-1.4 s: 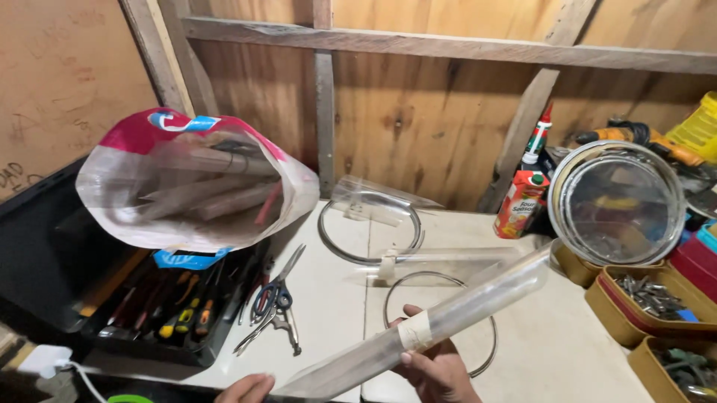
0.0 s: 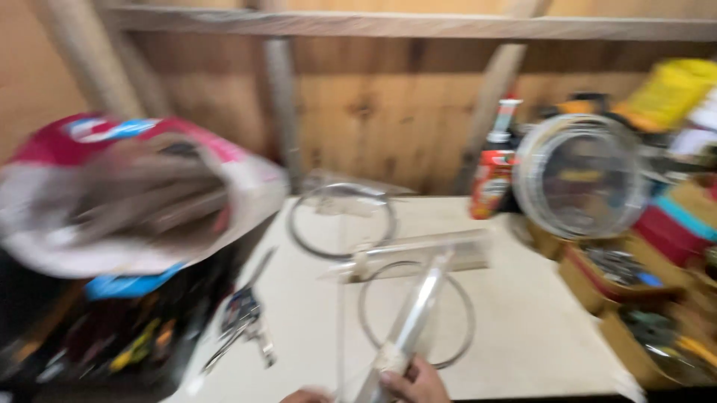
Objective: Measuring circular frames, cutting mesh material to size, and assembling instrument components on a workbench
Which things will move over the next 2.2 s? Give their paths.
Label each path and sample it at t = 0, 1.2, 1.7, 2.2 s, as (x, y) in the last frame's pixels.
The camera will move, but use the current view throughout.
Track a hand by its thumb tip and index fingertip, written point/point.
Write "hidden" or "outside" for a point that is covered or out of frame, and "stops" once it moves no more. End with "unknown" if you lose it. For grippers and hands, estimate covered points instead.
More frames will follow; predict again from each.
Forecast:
rolled clear plastic sheet with tape band: (392, 356) outside outside outside
right hand: (385, 373)/(388, 357) outside (445, 395)/(434, 377) (522, 377)/(514, 369)

